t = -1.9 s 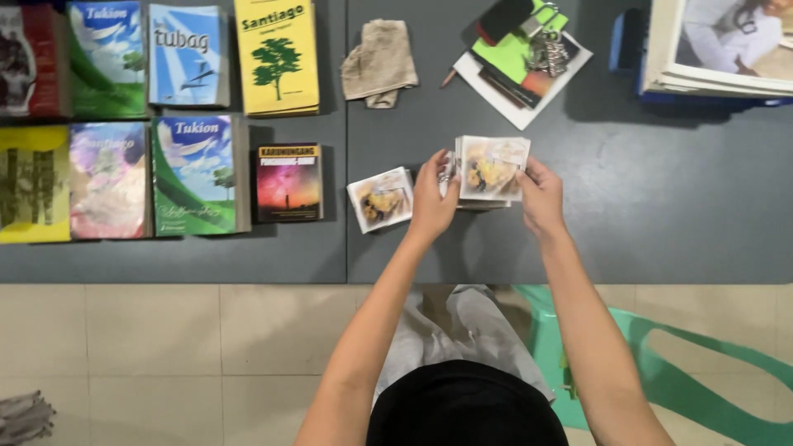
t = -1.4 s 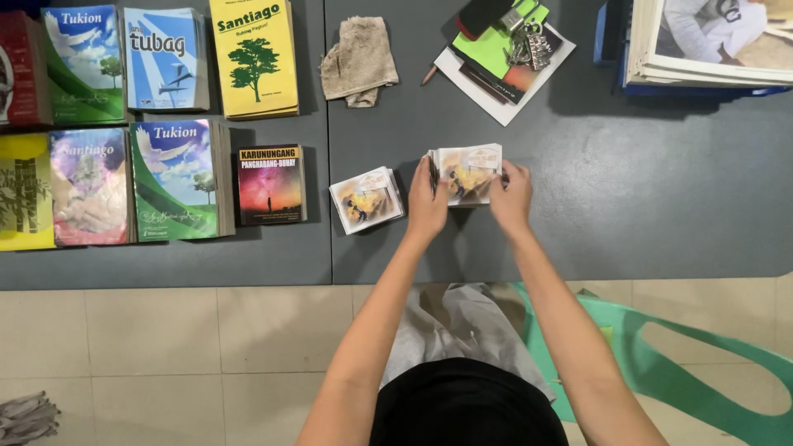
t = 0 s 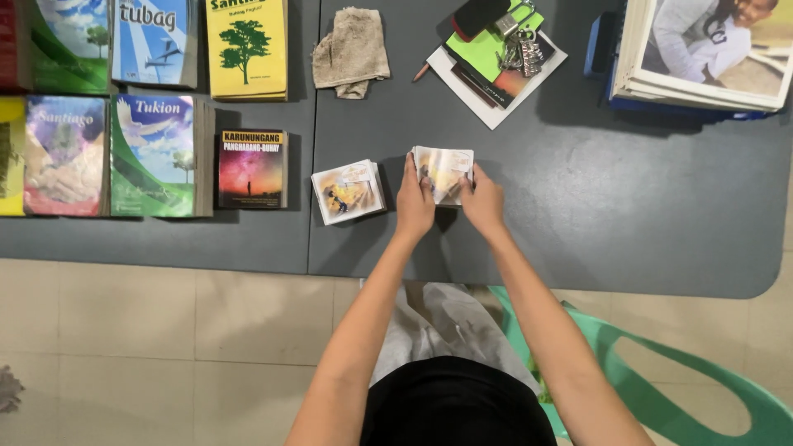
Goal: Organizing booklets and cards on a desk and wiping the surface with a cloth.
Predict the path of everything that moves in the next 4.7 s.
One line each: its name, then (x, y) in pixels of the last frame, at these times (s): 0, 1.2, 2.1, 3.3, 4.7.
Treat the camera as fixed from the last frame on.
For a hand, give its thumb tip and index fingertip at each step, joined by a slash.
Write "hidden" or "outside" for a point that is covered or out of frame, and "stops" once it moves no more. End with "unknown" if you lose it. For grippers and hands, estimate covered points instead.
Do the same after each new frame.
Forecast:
bundle of small white picture cards: (444, 175) (415, 185) stops
bundle of small white picture cards: (347, 192) (349, 191) (353, 188) (357, 180) (338, 181)
left hand: (424, 177)/(408, 153) (329, 215)/(302, 192) (331, 215)/(304, 187) (334, 193)/(330, 184) (304, 198)/(296, 185)
right hand: (462, 178)/(466, 165) (348, 198)/(367, 169) (350, 197)/(367, 168) (352, 191)/(372, 163) (343, 184)/(351, 169)

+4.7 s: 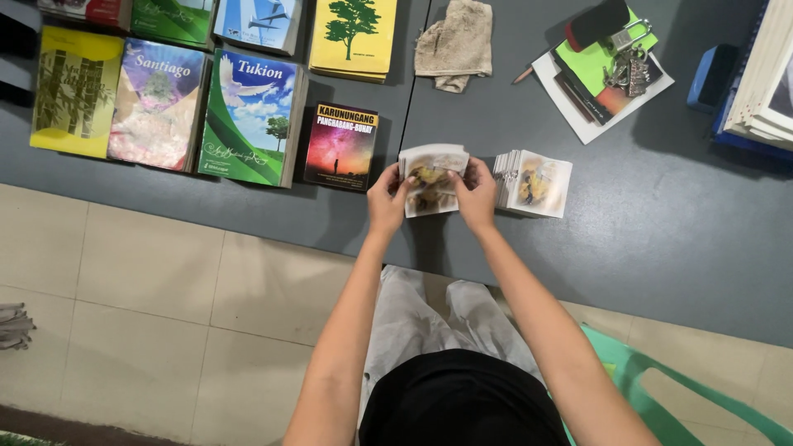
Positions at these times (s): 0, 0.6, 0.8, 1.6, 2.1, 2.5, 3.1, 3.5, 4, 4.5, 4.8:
bundle of small white picture cards: (432, 168) (442, 174) (450, 170) (435, 181) (432, 176) (527, 149) (525, 179) (534, 178) (534, 178) (537, 175) (541, 178)
left hand: (412, 178)/(404, 165) (417, 182)/(415, 175) (428, 185)/(400, 159) (411, 195)/(401, 165) (407, 179)/(405, 161) (500, 158)/(493, 134) (516, 186)/(508, 159) (525, 179)/(515, 159) (519, 180)/(513, 156) (528, 170)/(518, 153) (526, 167)/(512, 155)
right hand: (450, 171)/(458, 158) (463, 173)/(473, 156) (464, 173)/(479, 159) (458, 191)/(461, 165) (458, 183)/(462, 170) (554, 166)/(562, 144) (551, 193)/(563, 174) (560, 191)/(575, 172) (562, 191)/(574, 172) (563, 192)/(575, 171) (570, 196)/(588, 172)

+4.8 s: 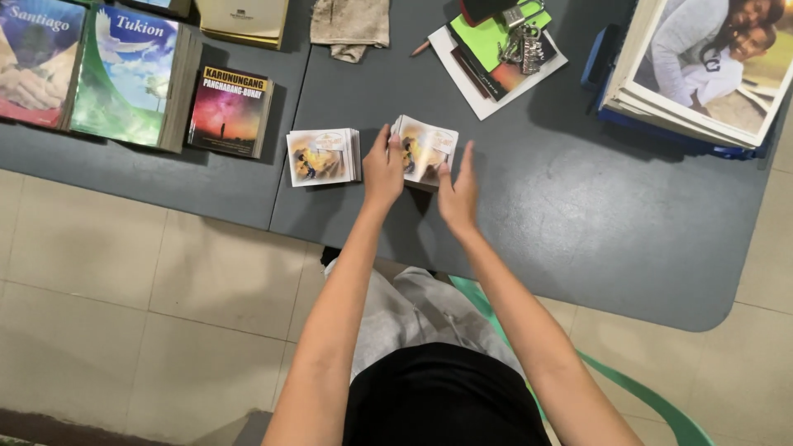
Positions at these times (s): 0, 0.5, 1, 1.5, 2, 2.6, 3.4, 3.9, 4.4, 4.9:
bundle of small white picture cards: (321, 157) (330, 153) (331, 165) (333, 166) (330, 165) (328, 167) (311, 158) (302, 159) (304, 156) (409, 140)
left hand: (394, 136)/(386, 125) (283, 165)/(270, 148) (283, 171)/(270, 145) (286, 172)/(275, 143) (285, 161)/(274, 137) (286, 169)/(274, 141) (272, 150)/(273, 141) (262, 151)/(254, 107) (267, 142)/(270, 125) (362, 132)/(362, 103)
right hand: (442, 168)/(464, 147) (314, 163)/(326, 138) (314, 167)/(340, 149) (314, 171)/(342, 154) (314, 172)/(342, 151) (313, 173)/(342, 151) (292, 156)/(318, 131) (304, 159)/(303, 138) (311, 156)/(314, 140) (419, 151)/(431, 133)

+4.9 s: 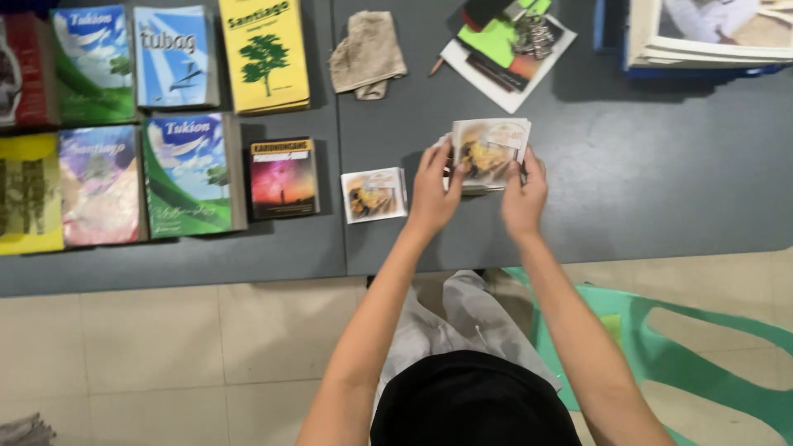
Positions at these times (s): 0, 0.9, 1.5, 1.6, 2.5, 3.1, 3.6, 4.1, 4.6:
left hand: (461, 165)/(451, 138) (454, 167)/(444, 137) (466, 164)/(446, 136) (466, 165)/(445, 136) (398, 179)/(379, 155) (349, 215)/(344, 199) (345, 216)/(346, 205) (358, 213)/(351, 198) (369, 201)/(350, 183)
right hand: (512, 163)/(516, 142) (505, 164)/(514, 143) (503, 161)/(508, 141) (503, 161)/(509, 141) (446, 177)/(444, 160) (398, 205)/(407, 183) stops

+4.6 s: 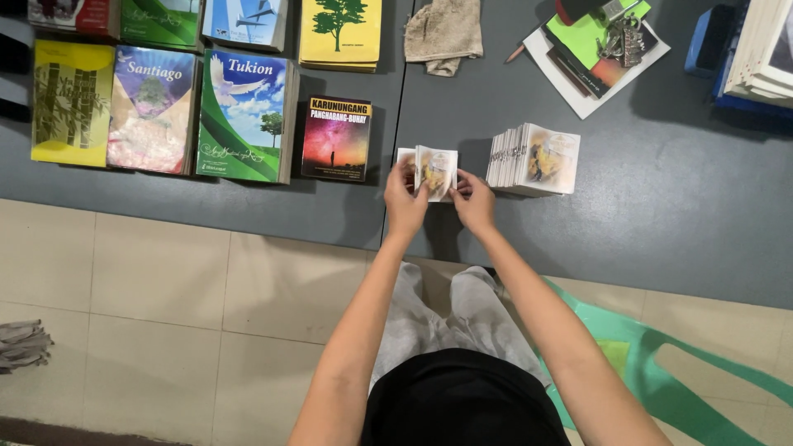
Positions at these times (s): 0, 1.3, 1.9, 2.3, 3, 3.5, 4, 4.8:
bundle of small white picture cards: (434, 173) (441, 177) (440, 175) (441, 181) (489, 145) (568, 156) (551, 156) (540, 156)
left hand: (424, 180)/(408, 158) (408, 180)/(417, 175) (422, 182)/(417, 159) (425, 186)/(422, 169) (455, 150)/(449, 113) (556, 167)/(546, 125) (547, 141)/(502, 128) (540, 143)/(509, 131)
right hand: (450, 190)/(457, 170) (456, 179)/(460, 169) (454, 184)/(466, 165) (451, 189)/(468, 169) (514, 171)/(535, 144) (589, 173)/(602, 152) (586, 143)/(575, 133) (563, 145)/(548, 148)

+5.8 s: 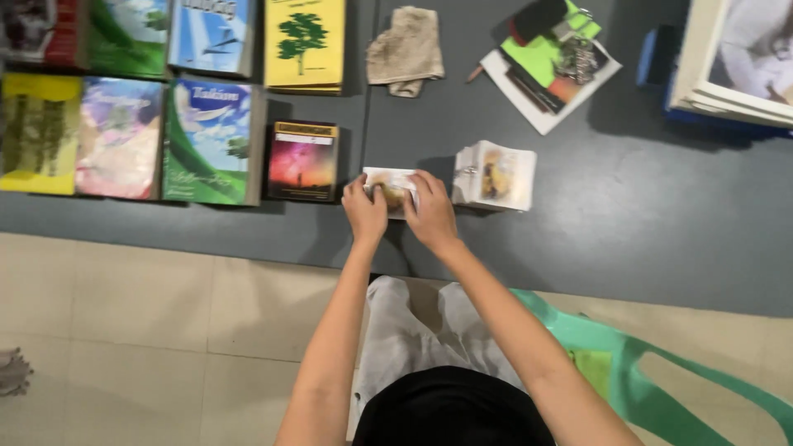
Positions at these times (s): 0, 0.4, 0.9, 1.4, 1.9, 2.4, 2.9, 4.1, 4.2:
bundle of small white picture cards: (392, 192) (392, 197) (392, 208) (392, 193) (418, 177) (523, 175) (510, 184) (492, 191) (487, 190)
left hand: (377, 188)/(364, 175) (376, 204)/(360, 187) (372, 206)/(362, 199) (370, 197)/(367, 177) (388, 178)/(382, 163) (501, 176)/(490, 151) (504, 178)/(449, 160) (482, 187)/(464, 199) (476, 186)/(460, 197)
right hand: (409, 192)/(415, 176) (402, 204)/(424, 175) (410, 204)/(417, 191) (415, 198)/(416, 181) (440, 186)/(451, 172) (537, 183)/(548, 166) (528, 179)/(540, 168) (498, 188)/(491, 189) (492, 187)/(487, 189)

